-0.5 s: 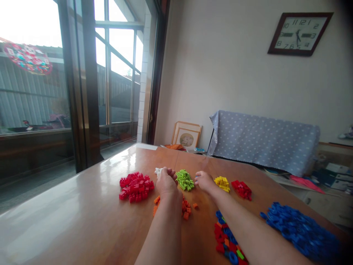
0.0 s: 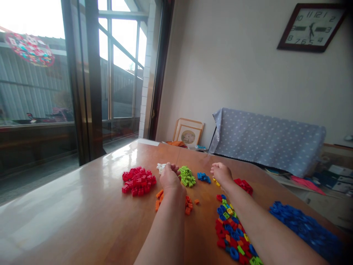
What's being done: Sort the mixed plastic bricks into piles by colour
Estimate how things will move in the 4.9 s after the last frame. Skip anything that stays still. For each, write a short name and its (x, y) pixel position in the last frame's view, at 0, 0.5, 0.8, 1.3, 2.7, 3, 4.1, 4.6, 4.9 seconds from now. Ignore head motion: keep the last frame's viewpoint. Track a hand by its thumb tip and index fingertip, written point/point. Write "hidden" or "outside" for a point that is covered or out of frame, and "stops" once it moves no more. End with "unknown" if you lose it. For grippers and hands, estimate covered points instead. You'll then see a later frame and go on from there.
left hand: (171, 163)/(174, 166) (174, 164)/(177, 166) (178, 164)/(180, 167) (186, 166)/(187, 169) (202, 171)/(201, 175) (230, 186)/(226, 194) (241, 212)/(242, 208) (243, 199)/(237, 198) (243, 197)/(237, 196)

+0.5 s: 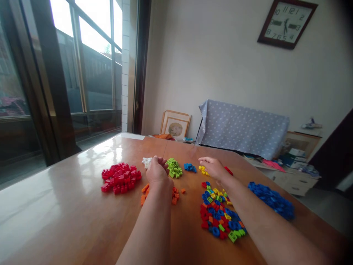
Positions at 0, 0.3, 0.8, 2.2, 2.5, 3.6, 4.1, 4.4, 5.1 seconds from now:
left hand: (159, 157)/(162, 159) (163, 157)/(166, 160) (171, 158)/(172, 161) (187, 162)/(186, 166) (213, 174)/(209, 182) (222, 196)/(223, 192) (224, 185)/(219, 184) (224, 183)/(219, 183) (221, 183)/(216, 182)
right hand: (203, 162)/(201, 162) (224, 174)/(219, 172) (228, 195)/(228, 194) unknown

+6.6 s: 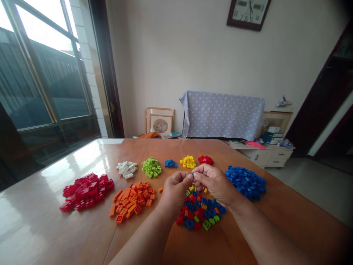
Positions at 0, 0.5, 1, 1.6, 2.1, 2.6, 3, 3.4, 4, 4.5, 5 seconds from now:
small light blue brick: (192, 174) (192, 172) (191, 172) (191, 173) (190, 177) (190, 183) (181, 171) (175, 164) hidden hidden hidden
left hand: (196, 175)/(194, 179) (195, 175)/(193, 178) (193, 172)/(192, 176) (193, 173)/(191, 176) (190, 178)/(190, 182) (172, 166)/(172, 166) (151, 161)/(152, 162) (151, 160)/(152, 162) (151, 161)/(151, 162) (156, 162)/(155, 163) (166, 165)/(163, 166)
right hand: (195, 174)/(194, 175) (194, 174)/(192, 174) (195, 171)/(192, 172) (196, 173)/(195, 173) (194, 175)/(194, 179) (191, 178)/(193, 180) (176, 168)/(179, 168) (174, 162)/(176, 165) (191, 165)/(193, 169) (206, 176)/(209, 181) (221, 190)/(223, 191)

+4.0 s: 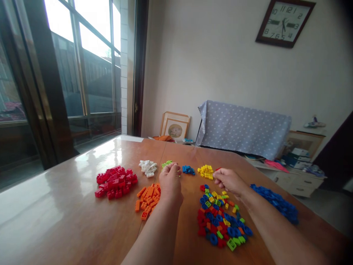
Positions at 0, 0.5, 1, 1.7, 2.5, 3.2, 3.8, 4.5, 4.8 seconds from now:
left hand: (179, 164)/(178, 165) (184, 166)/(180, 166) (192, 170)/(187, 170) (200, 172)/(193, 173) (203, 174)/(198, 175) (227, 198)/(224, 194) (218, 194)/(218, 196) (223, 195)/(220, 194) (219, 186)/(215, 184)
right hand: (214, 174)/(216, 179) (230, 190)/(232, 195) (246, 208)/(248, 209) (241, 218)/(253, 220) (241, 216)/(239, 212) (227, 190)/(224, 188) (226, 187)/(220, 187) (223, 190)/(217, 186) (223, 186)/(218, 186)

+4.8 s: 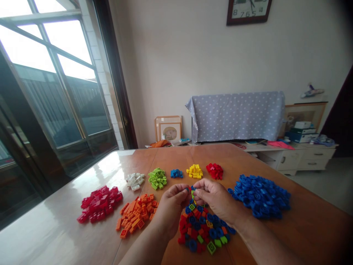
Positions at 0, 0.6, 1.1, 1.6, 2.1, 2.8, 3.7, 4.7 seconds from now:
small light blue brick: (192, 189) (189, 190) (191, 191) (192, 194) (194, 198) (191, 190) (189, 190) (187, 190)
left hand: (190, 191)/(189, 189) (189, 190)/(188, 190) (192, 192)/(191, 197) (193, 194)/(191, 201) (194, 196)/(194, 203) (190, 187)/(192, 195) (188, 187)/(191, 195) (186, 185)/(188, 198)
right hand: (195, 190)/(194, 189) (193, 191)/(187, 188) (195, 194)/(192, 194) (195, 196)/(194, 197) (198, 199)/(197, 198) (198, 185)/(197, 191) (192, 189)/(190, 193) (190, 193)/(190, 196)

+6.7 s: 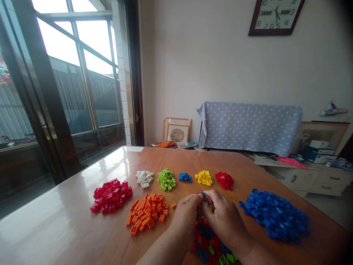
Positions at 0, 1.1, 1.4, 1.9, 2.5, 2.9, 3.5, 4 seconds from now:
left hand: (204, 196)/(206, 203) (204, 197)/(207, 202) (209, 200)/(210, 205) (205, 198)/(206, 202) (208, 199)/(207, 208) (186, 183)/(187, 187) (167, 175)/(168, 177) (166, 177)/(169, 177)
right hand: (205, 201)/(205, 200) (207, 201)/(208, 204) (207, 201)/(208, 202) (206, 200)/(205, 201) (211, 201)/(204, 201) (210, 197)/(208, 194) (192, 174)/(192, 174) (188, 173)/(190, 174)

